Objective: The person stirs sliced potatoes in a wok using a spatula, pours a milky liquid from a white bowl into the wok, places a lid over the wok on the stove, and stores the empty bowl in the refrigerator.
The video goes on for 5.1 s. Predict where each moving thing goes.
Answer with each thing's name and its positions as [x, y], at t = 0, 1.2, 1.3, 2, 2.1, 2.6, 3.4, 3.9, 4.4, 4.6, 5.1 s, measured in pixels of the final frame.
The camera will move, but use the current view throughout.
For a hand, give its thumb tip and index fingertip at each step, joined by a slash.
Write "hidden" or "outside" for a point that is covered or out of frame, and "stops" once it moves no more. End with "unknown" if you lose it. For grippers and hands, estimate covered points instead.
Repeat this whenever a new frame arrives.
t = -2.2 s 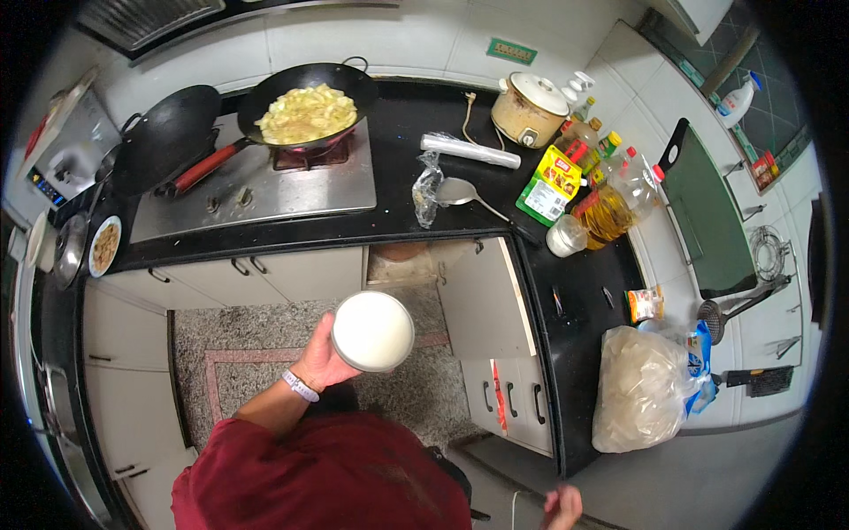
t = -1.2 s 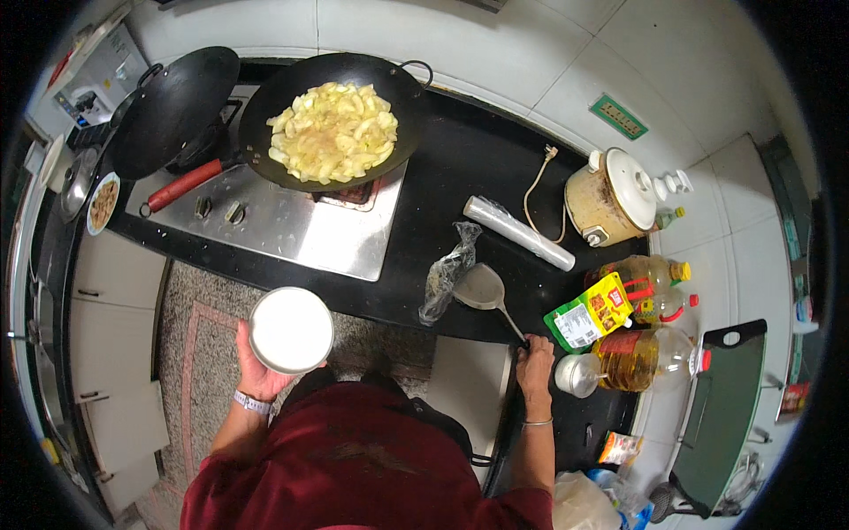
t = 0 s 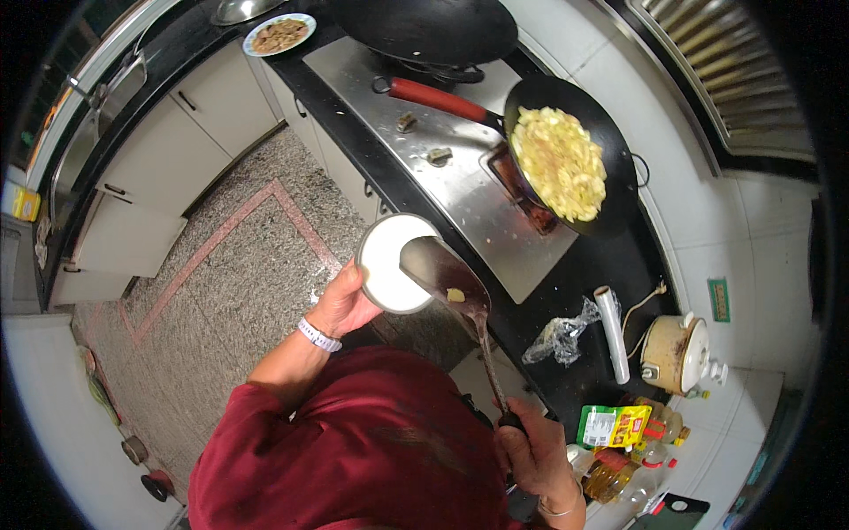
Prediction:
bowl of white lard: [401, 264] [350, 242] [352, 244] [359, 253] [360, 255] [358, 257] [362, 263] [357, 258] [387, 250] [408, 245] [450, 231]
metal spatula with black handle: [471, 315] [392, 277] [394, 280] [392, 277] [392, 276] [398, 272] [396, 265] [389, 260] [426, 266] [446, 263] [487, 251]
left hand: [354, 271]/[394, 241] [313, 247]/[355, 210] [315, 249]/[358, 213] unknown
right hand: [502, 430]/[504, 406] [452, 392]/[443, 374] [449, 391]/[441, 375] [450, 382]/[442, 380] [453, 379]/[443, 378] [478, 349]/[458, 359] [478, 327]/[459, 349] [469, 326]/[447, 349] [488, 332]/[462, 347] [500, 329]/[474, 343] [524, 323]/[495, 334]

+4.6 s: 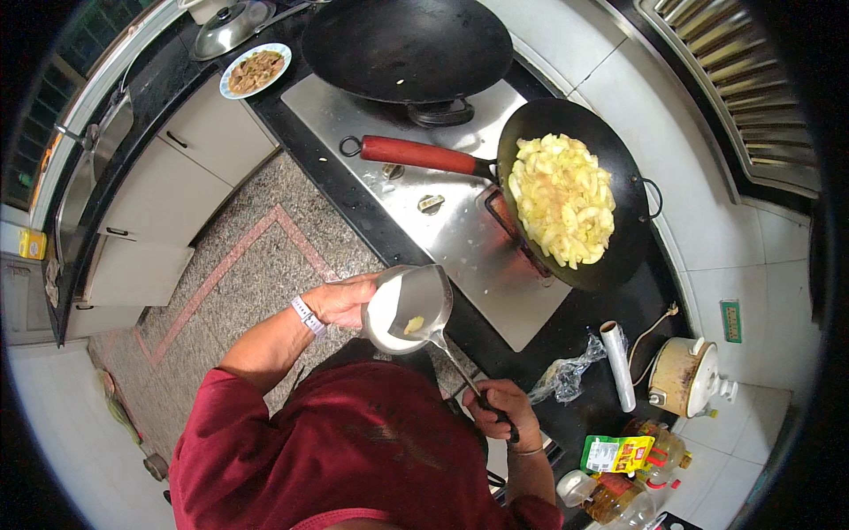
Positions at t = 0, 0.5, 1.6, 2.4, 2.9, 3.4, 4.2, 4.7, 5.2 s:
bowl of white lard: [399, 313] [443, 295] [468, 286] [371, 301] [364, 302] [338, 286] [301, 275] [314, 292] [318, 304]
metal spatula with black handle: [436, 337] [470, 324] [623, 252] [634, 231] [624, 250] [565, 231] [360, 299] [358, 292] [362, 303]
left hand: [370, 285]/[418, 278] [423, 257]/[458, 268] [442, 240]/[482, 262] [317, 276]/[376, 271] [311, 277]/[375, 266] [287, 278]/[344, 253] [253, 281]/[313, 244] [256, 282]/[322, 253] [260, 280]/[330, 267]
right hand: [494, 390]/[469, 401] [519, 384]/[489, 393] [605, 345]/[601, 329] [640, 302]/[626, 286] [684, 345]/[654, 343] [525, 412]/[567, 332] [396, 424]/[391, 393] [392, 411]/[388, 382] [392, 420]/[399, 385]

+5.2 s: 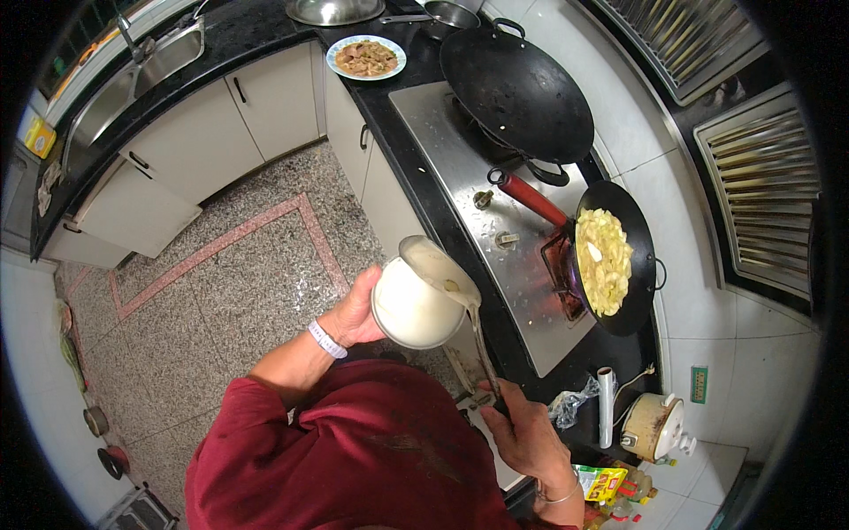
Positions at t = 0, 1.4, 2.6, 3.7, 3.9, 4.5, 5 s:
bowl of white lard: [418, 302] [411, 307] [401, 311] [416, 299] [428, 304] [468, 314] [479, 300]
metal spatula with black handle: [472, 309] [472, 312] [470, 313] [448, 332] [455, 337] [485, 343] [589, 328]
left hand: [370, 265]/[427, 270] [362, 295]/[417, 277] [361, 278]/[416, 280] [389, 314]/[427, 250] [398, 315]/[439, 254] [443, 308]/[478, 270] [455, 287]/[477, 276]
right hand: [486, 414]/[491, 384] [489, 417]/[484, 396] [497, 415]/[483, 409] [493, 414]/[465, 423] [502, 412]/[472, 421] [527, 411]/[496, 420] [598, 407]/[570, 405]

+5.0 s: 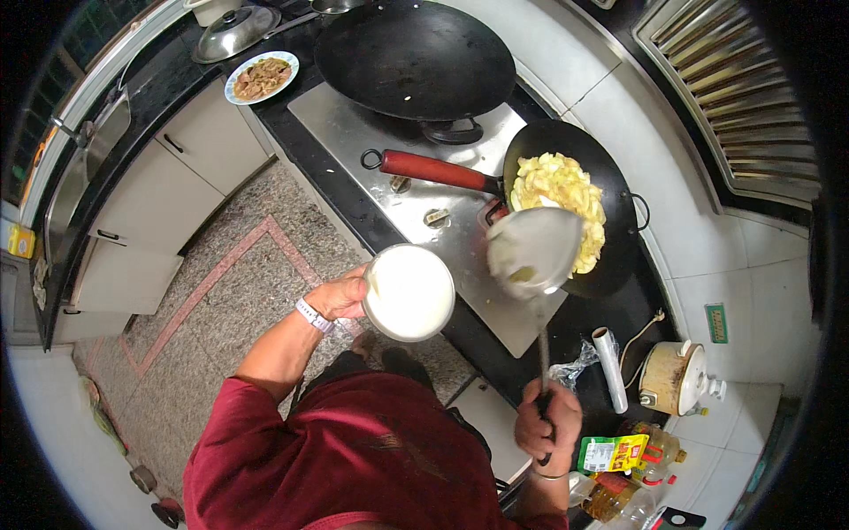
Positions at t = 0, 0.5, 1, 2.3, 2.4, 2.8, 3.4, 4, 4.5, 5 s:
bowl of white lard: [409, 293] [364, 304] [342, 312] [323, 321] [327, 321] [327, 319] [325, 317] [318, 316] stops
metal spatula with black handle: [540, 302] [615, 255] [591, 263] [639, 280] [631, 263] [638, 257] [596, 248] [639, 271] [600, 195] [637, 255]
left hand: [368, 288]/[409, 265] [317, 300]/[359, 281] [291, 309]/[333, 290] [275, 325]/[312, 302] [277, 325]/[314, 302] unknown
right hand: [564, 397]/[530, 397] [596, 331]/[598, 312] [596, 310]/[597, 286] [686, 258]/[678, 261] [672, 246]/[664, 248] [669, 271]/[665, 266] [603, 345]/[605, 331] [672, 276]/[666, 276] [659, 201]/[647, 203] [682, 256]/[679, 252]

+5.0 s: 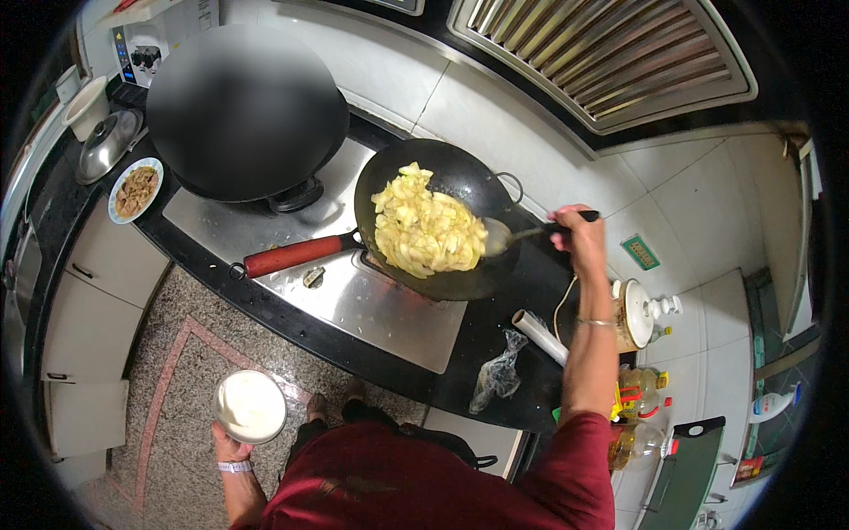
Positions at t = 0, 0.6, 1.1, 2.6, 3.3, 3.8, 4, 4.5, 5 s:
metal spatula with black handle: [516, 236] [471, 176] [441, 259] [529, 248] [450, 211] [487, 251] [476, 230] [471, 214] [471, 253]
right hand: [563, 217]/[559, 214] [517, 191]/[515, 181] [493, 334]/[486, 320] [570, 241]/[564, 237] [499, 208]/[492, 207] [538, 210]/[531, 223] [558, 207]/[546, 213] [505, 231]/[500, 228] [521, 271]/[510, 269]

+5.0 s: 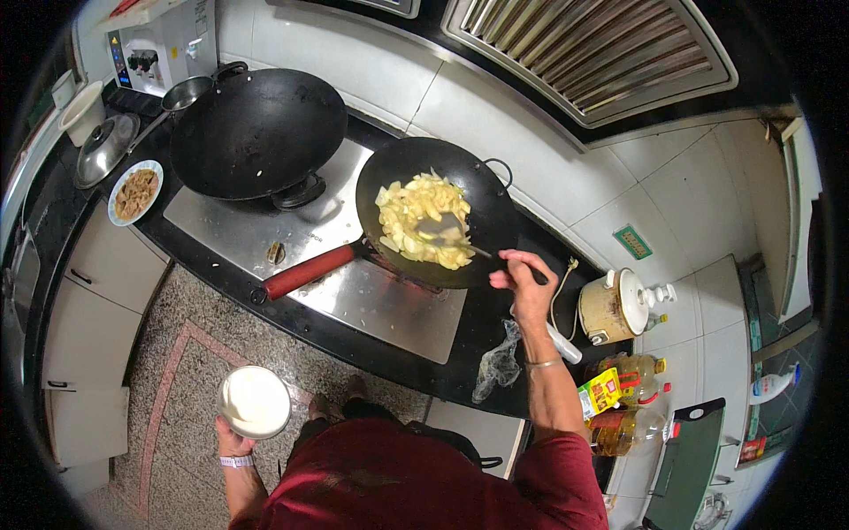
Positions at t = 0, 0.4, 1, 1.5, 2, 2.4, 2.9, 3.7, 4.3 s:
metal spatula with black handle: [468, 245] [477, 248] [455, 251] [442, 223] [476, 221] [449, 221] [456, 253] [521, 231] [541, 209]
right hand: [516, 260]/[507, 259] [518, 258]/[510, 256] [511, 262]/[502, 263] [524, 212]/[515, 217] [512, 230]/[508, 227] [506, 228]/[497, 227] [521, 274]/[504, 271] [499, 314]/[502, 310] [509, 299]/[514, 302]

